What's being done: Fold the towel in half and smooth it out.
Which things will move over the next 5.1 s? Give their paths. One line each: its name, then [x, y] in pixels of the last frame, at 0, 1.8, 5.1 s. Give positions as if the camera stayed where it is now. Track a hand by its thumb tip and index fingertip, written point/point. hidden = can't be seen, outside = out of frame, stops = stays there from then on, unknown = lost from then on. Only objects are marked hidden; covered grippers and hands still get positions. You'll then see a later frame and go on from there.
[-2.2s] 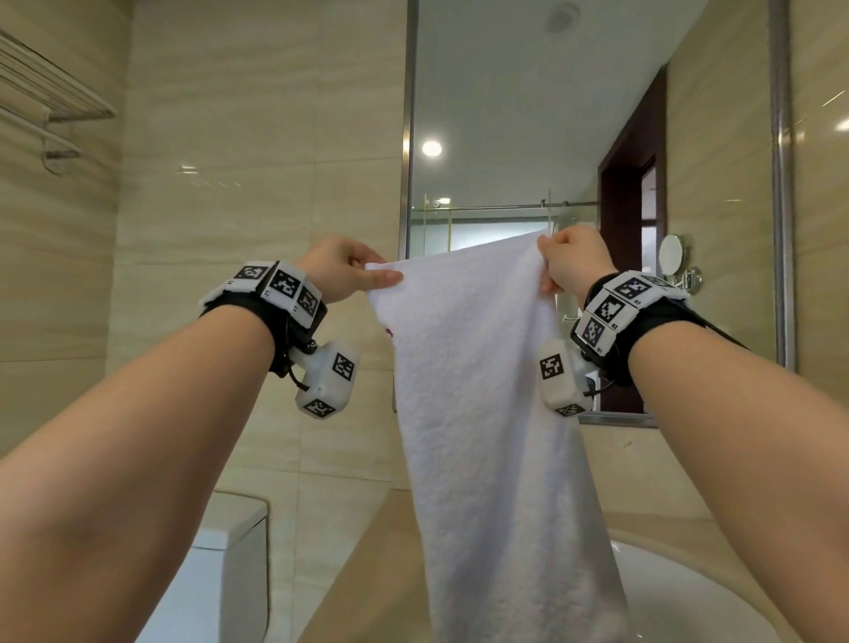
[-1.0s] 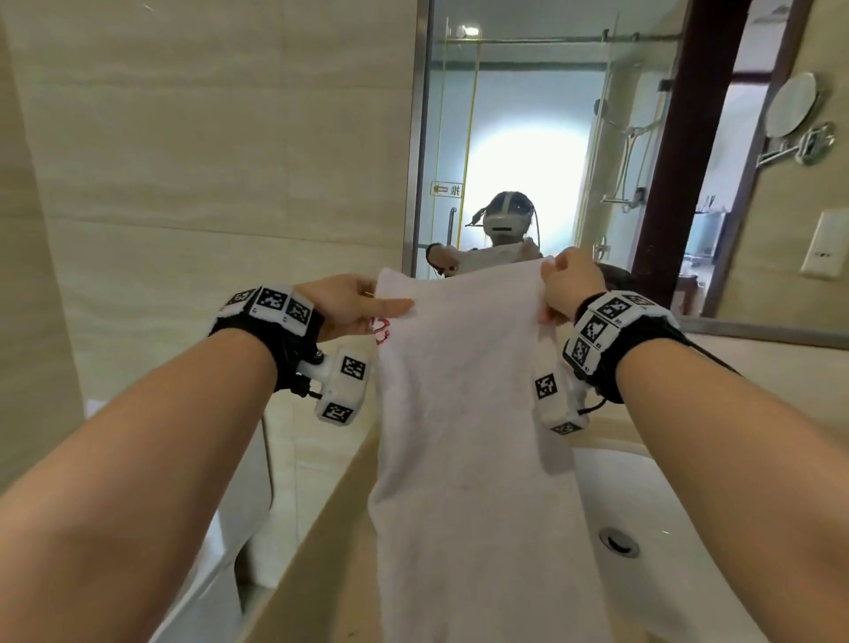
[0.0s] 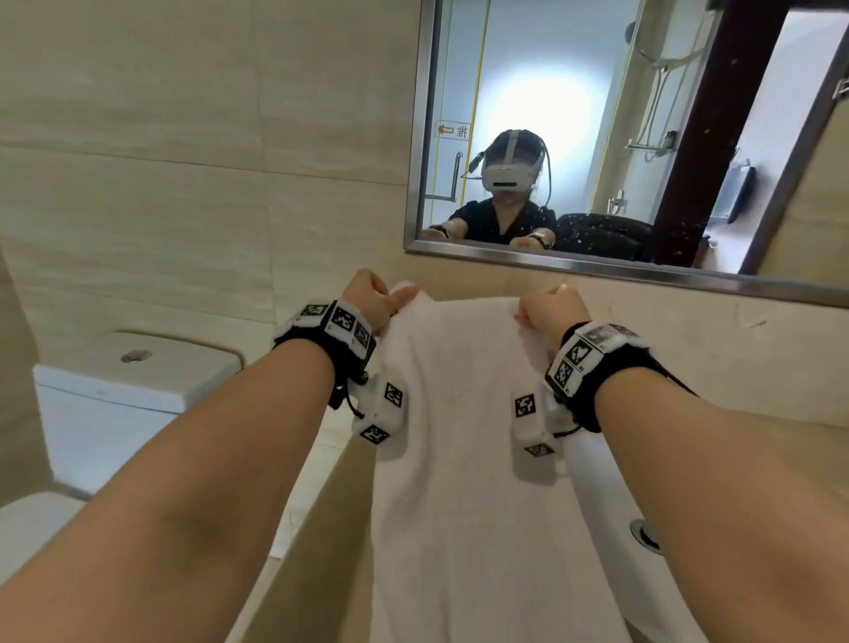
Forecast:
white towel: [471, 471] [470, 490] outside
left hand: [417, 284]/[393, 292] [400, 367]/[397, 353] unknown
right hand: [520, 309]/[530, 302] [482, 376]/[490, 374] outside

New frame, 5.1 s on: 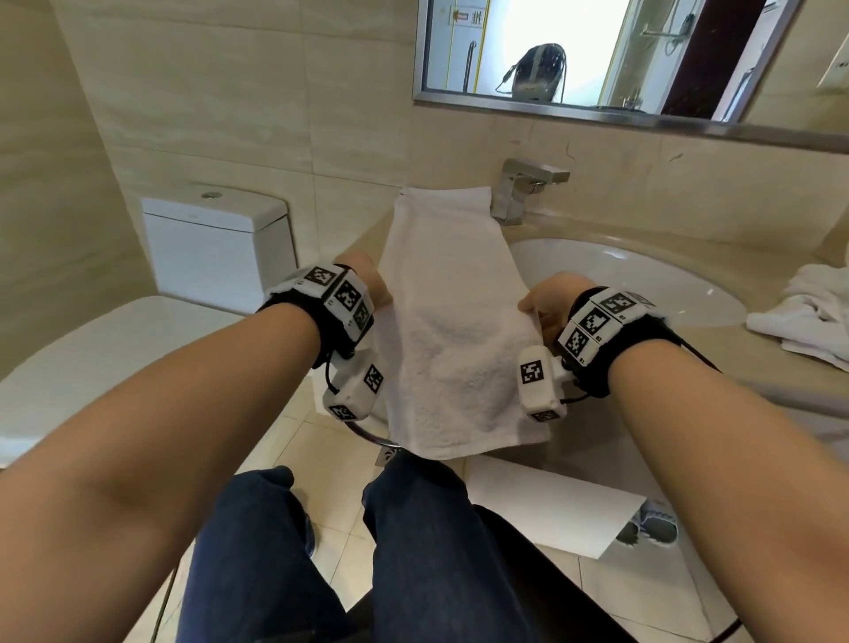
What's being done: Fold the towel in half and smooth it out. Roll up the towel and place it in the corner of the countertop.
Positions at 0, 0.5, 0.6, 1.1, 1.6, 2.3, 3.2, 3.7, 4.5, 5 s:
white towel: [458, 305] [452, 306] [440, 304] [426, 298] [418, 301] [423, 285] [427, 267] [430, 252] [426, 219] [423, 222]
right hand: [518, 310]/[521, 302] [517, 307]/[517, 296] [508, 304]/[506, 295] [483, 286]/[491, 310] [484, 303]/[494, 312] [426, 287]/[455, 268] [432, 249]/[463, 241] [437, 226]/[465, 221] [461, 261]/[483, 273] [475, 261]/[470, 273]

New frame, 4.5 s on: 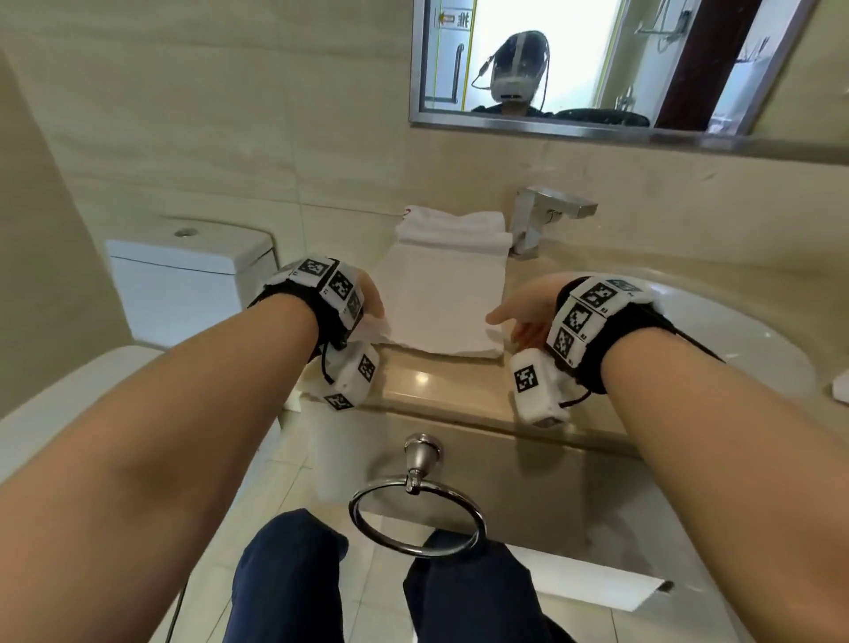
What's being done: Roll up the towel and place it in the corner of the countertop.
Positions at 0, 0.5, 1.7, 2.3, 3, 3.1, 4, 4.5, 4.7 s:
white towel: [442, 278] [437, 279] [439, 277] [443, 295] [442, 303] [440, 304] [436, 302] [443, 302] [443, 301]
left hand: [380, 323]/[372, 323] [357, 324]/[345, 305] [465, 305]/[455, 305] [488, 375]/[490, 364] [457, 375]/[456, 361] [464, 374]/[461, 359] [407, 372]/[411, 357] [422, 359]/[425, 351] [415, 351]/[403, 343]
right hand: [487, 329]/[516, 345] [503, 326]/[498, 342] [480, 368]/[486, 360] [494, 389]/[506, 393] [500, 392]/[488, 362] [495, 379]/[492, 366] [458, 390]/[465, 375] [466, 390]/[475, 374] [475, 372]/[488, 376]

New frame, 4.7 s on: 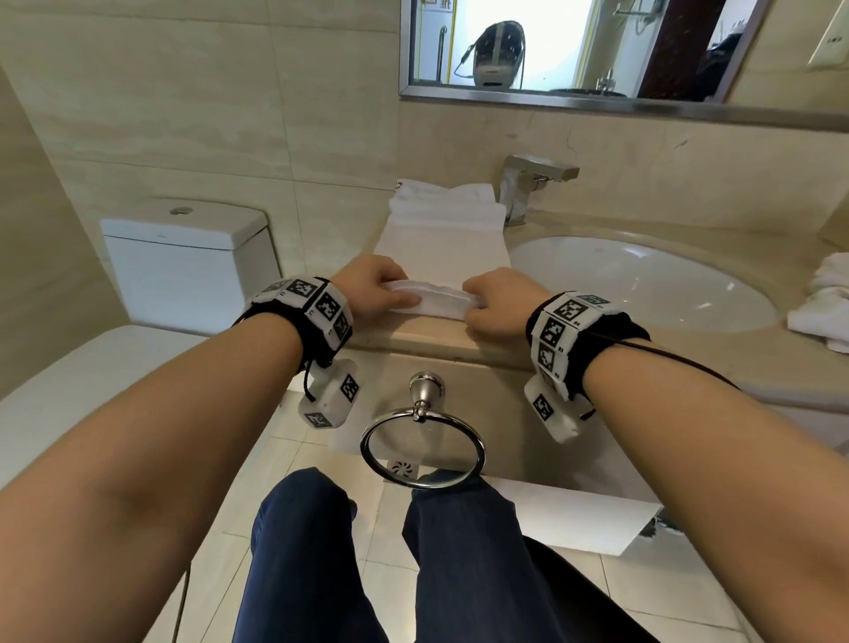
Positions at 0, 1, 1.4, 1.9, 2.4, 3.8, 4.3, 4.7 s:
left hand: [417, 295]/[405, 291] [390, 284]/[377, 279] [388, 278]/[385, 282] [411, 305]/[379, 301] [393, 290]/[374, 293] [422, 269]/[404, 273] [433, 303]/[410, 298] [421, 283]/[410, 292]
right hand: [472, 311]/[485, 311] [491, 295]/[490, 288] [498, 287]/[478, 261] [469, 311]/[492, 309] [497, 300]/[496, 294] [485, 281]/[489, 284] [472, 313]/[473, 293] [485, 296]/[485, 291]

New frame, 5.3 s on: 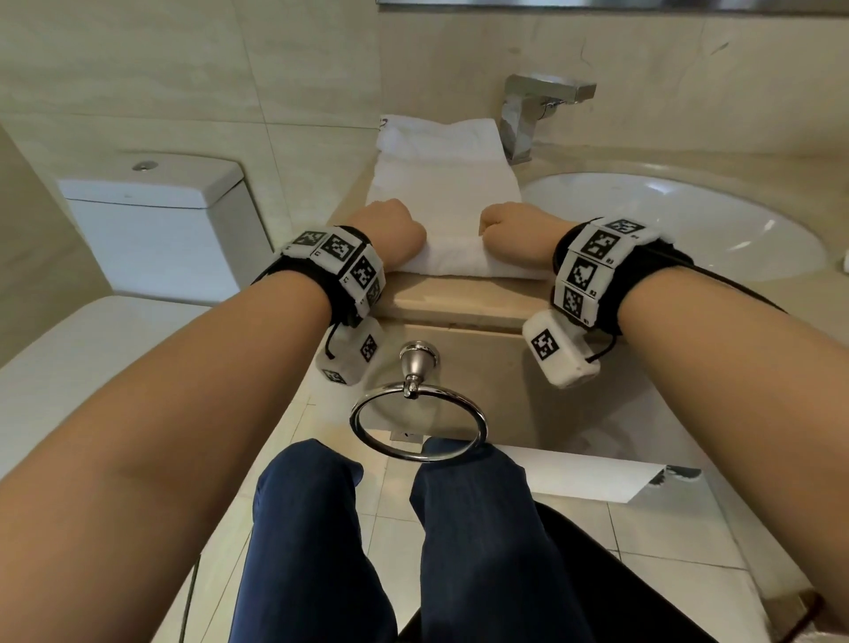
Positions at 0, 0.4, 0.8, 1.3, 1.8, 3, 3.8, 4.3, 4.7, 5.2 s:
white towel: [444, 202] [445, 207] [449, 207] [447, 204] [447, 202] [454, 208] [450, 211] [452, 208] [452, 208] [456, 222]
left hand: [398, 232]/[401, 247] [408, 237]/[401, 212] [428, 224]/[402, 231] [446, 272]/[397, 269] [401, 231]/[402, 235] [452, 232]/[424, 222] [425, 277]/[433, 241] [423, 251]/[417, 231] [399, 230]/[380, 221] [390, 234]/[393, 241]
right hand: [494, 233]/[490, 246] [492, 253]/[488, 252] [504, 244]/[494, 243] [497, 276]/[486, 251] [496, 246]/[503, 248] [510, 224]/[492, 203] [482, 268]/[493, 239] [496, 247]/[509, 238] [504, 230]/[535, 237] [521, 221]/[555, 231]

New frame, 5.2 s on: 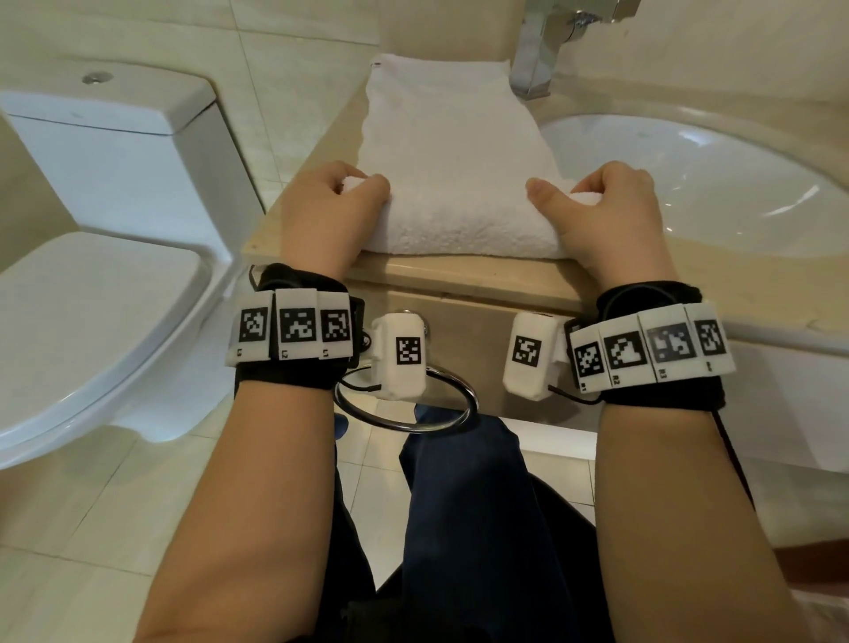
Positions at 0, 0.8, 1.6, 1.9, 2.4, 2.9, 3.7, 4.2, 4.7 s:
white towel: [458, 170] [460, 167] [463, 172] [460, 187] [465, 190] [462, 179] [463, 176] [474, 184] [478, 182]
left hand: [378, 181]/[381, 190] [405, 226]/[421, 185] [373, 168]/[377, 171] [377, 184]/[346, 222] [369, 207]/[417, 189] [421, 183]/[428, 198] [404, 178]/[410, 200] [418, 171]/[409, 187] [445, 171]/[438, 152]
right hand: [537, 173]/[575, 187] [527, 224]/[525, 200] [560, 176]/[590, 169] [561, 170]/[574, 196] [559, 171]/[607, 167] [480, 244]/[495, 211] [500, 209]/[503, 213] [505, 181]/[524, 168] [520, 166]/[515, 172]

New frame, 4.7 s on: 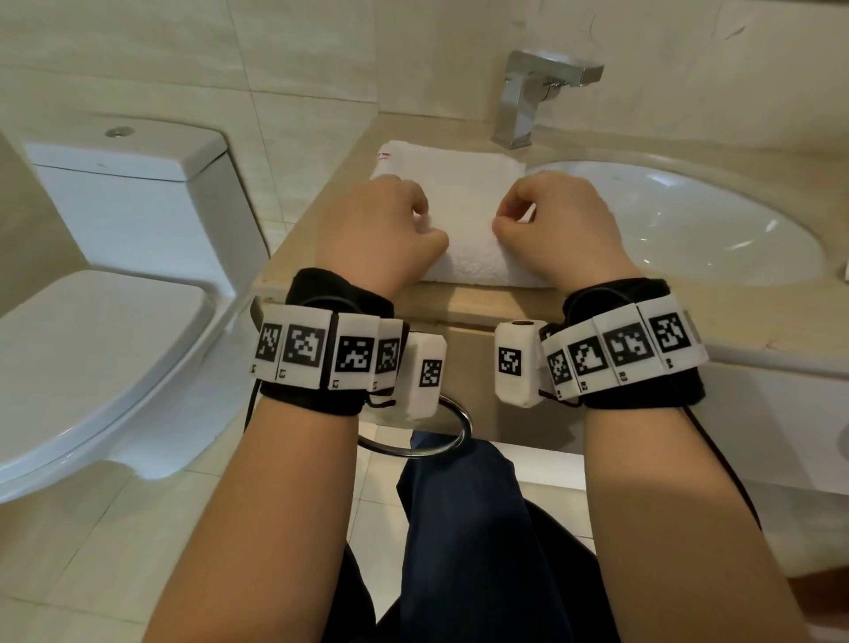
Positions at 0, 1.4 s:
left hand: [435, 213]/[429, 197] [427, 211]/[434, 218]

